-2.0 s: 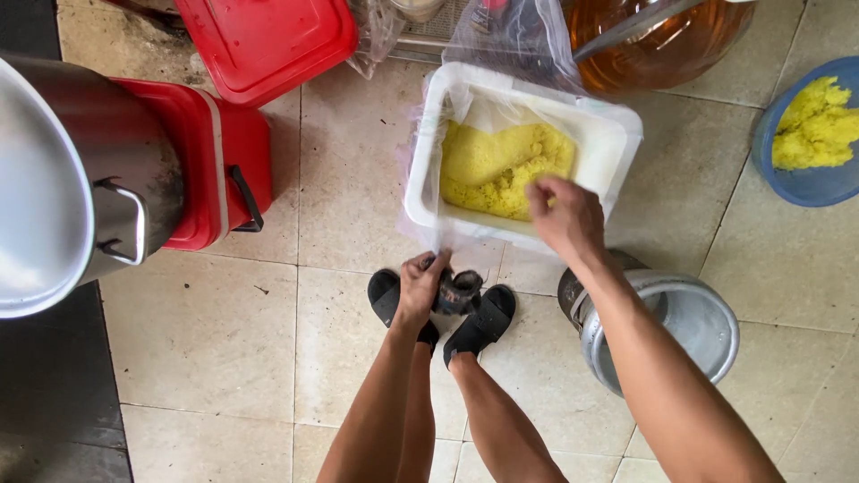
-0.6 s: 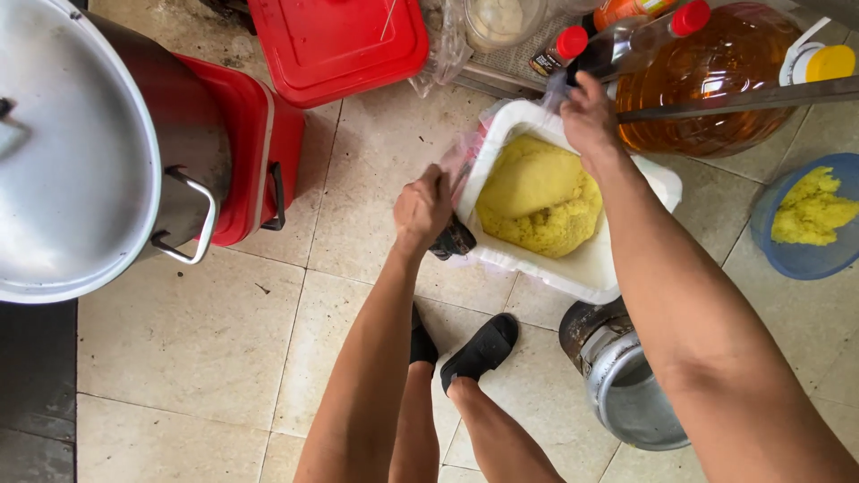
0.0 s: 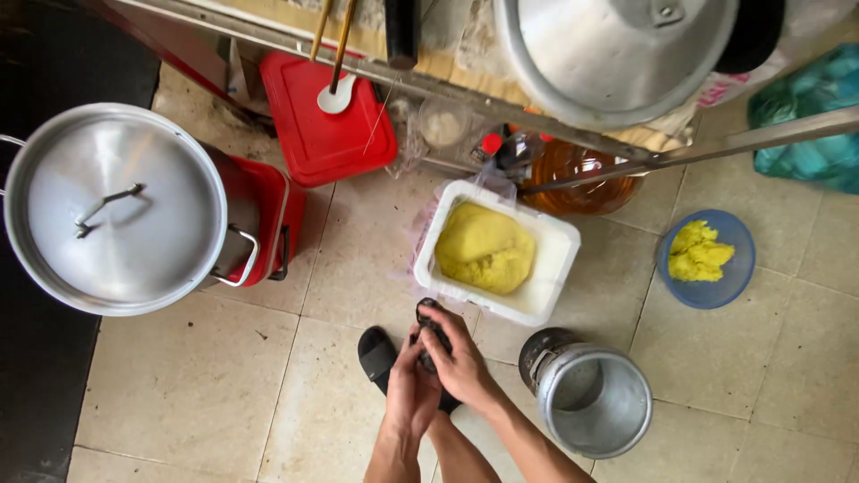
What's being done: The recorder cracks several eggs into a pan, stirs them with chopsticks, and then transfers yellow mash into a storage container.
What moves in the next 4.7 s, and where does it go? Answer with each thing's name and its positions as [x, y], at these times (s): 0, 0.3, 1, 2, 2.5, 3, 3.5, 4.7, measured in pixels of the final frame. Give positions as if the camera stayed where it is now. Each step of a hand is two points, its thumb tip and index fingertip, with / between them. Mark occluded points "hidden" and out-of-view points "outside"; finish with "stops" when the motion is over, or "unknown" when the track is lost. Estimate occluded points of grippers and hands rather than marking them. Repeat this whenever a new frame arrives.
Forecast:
red cooler lid: [329, 118] [329, 118] [329, 118] [362, 136] [427, 263] [502, 298] [524, 259] [548, 266]
white plastic rice spoon: [337, 95] [337, 95] [337, 95] [370, 110] [459, 253] [536, 319] [530, 291] [554, 300]
dark cloth rag: [431, 335] [485, 317] [374, 361] [394, 409] [417, 405] [386, 348] [441, 251] [454, 306]
left hand: [416, 335]/[427, 316] [455, 334]/[464, 303] [357, 354]/[359, 334] [401, 380]/[396, 369] [393, 357]/[406, 356] [409, 306]/[407, 317] [471, 221]/[444, 206] [487, 269]/[455, 266]
right hand: [422, 340]/[426, 306] [472, 326]/[486, 294] [368, 322]/[368, 316] [408, 193]/[411, 183] [470, 360]/[463, 345] [588, 275]/[580, 255] [572, 292]/[580, 285] [591, 304]/[607, 299]

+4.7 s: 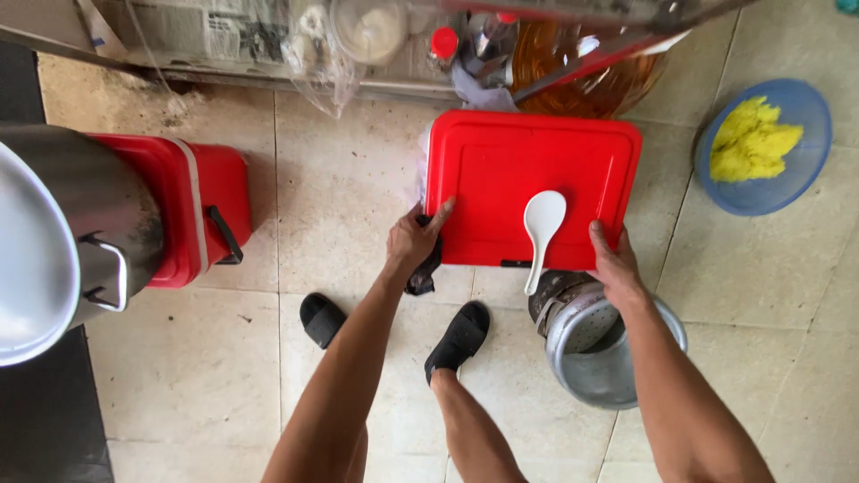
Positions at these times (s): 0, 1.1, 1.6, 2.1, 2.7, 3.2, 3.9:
dark cloth rag: [424, 262] hidden hidden hidden [613, 409] [586, 384] [543, 435]
aluminium steamer pot: [607, 345] [607, 345] [607, 345] [607, 345] [607, 345] [618, 342] [554, 380]
left hand: [452, 212]/[420, 212] [397, 452]/[384, 430] [380, 464]/[353, 434] [355, 461]/[333, 429] outside/[311, 465] outside/[311, 482] outside/[317, 467]

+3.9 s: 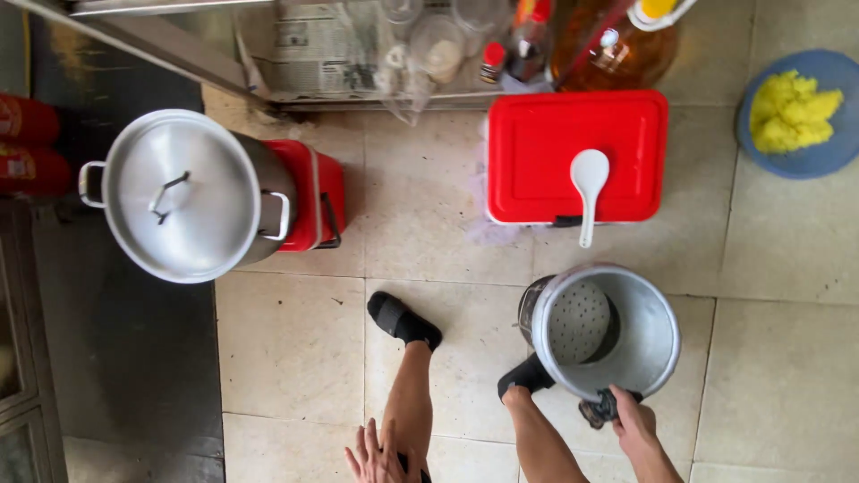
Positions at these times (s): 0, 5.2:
dark cloth rag: [604, 407] outside
aluminium steamer pot: [604, 331] [276, 77]
left hand: [408, 453]/[386, 416] [471, 425]/[447, 401]
right hand: [612, 381]/[619, 400] [527, 123]/[531, 105]

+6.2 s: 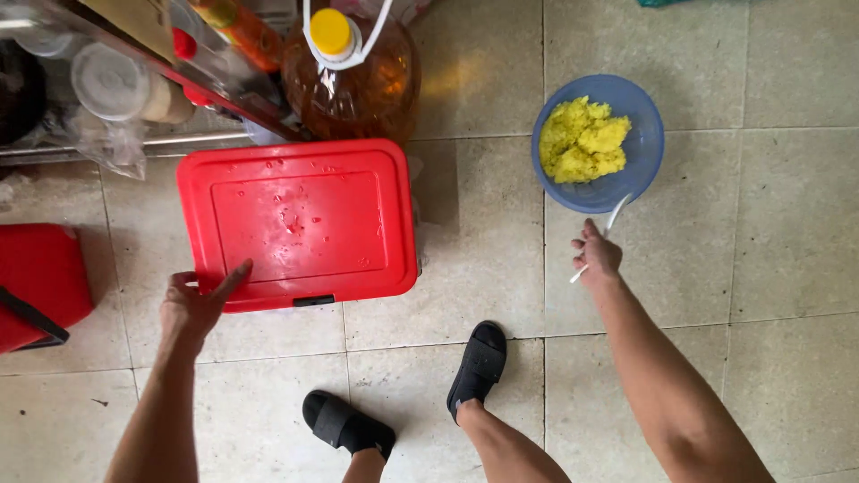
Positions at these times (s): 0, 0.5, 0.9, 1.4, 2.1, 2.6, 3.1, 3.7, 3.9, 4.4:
red cooler lid: [298, 225] [251, 310] [270, 456] [270, 401] [286, 381] [252, 392] [237, 393] [252, 306] [305, 237] [329, 212]
white plastic rice spoon: [604, 235] [638, 212] [640, 232] [330, 191] [330, 273] [343, 267] [373, 272] [629, 235] [683, 290] [681, 307]
blue plastic colander: [597, 144] [597, 153] [527, 199] [313, 192] [270, 209] [285, 199] [303, 214] [497, 151] [564, 211] [557, 249]
small portion of yellow mash: [582, 140] [586, 157] [526, 192] [378, 168] [401, 188] [401, 188] [401, 188] [401, 188] hidden hidden
left hand: [240, 271]/[204, 275] [183, 386]/[174, 372] outside outside [206, 476]/[213, 475] outside outside [175, 400]/[174, 382] [224, 306]/[222, 291] [248, 250]/[217, 270]
right hand: [587, 220]/[582, 232] [607, 208]/[608, 211] [600, 249]/[604, 241] [383, 181]/[384, 177] [341, 225]/[376, 227] [367, 220]/[390, 229] [398, 226]/[416, 234] [578, 232]/[585, 239] [624, 281]/[638, 267] [624, 306]/[633, 291]

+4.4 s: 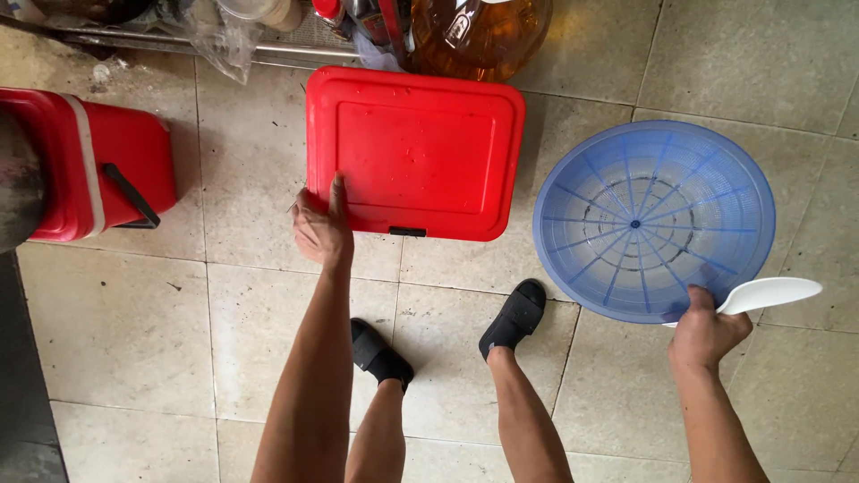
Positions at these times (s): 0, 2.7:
white plastic rice spoon: [756, 297] outside
blue plastic colander: [654, 221] outside
left hand: [342, 178]/[306, 193] [535, 325]/[533, 314]
right hand: [694, 289]/[705, 276] outside

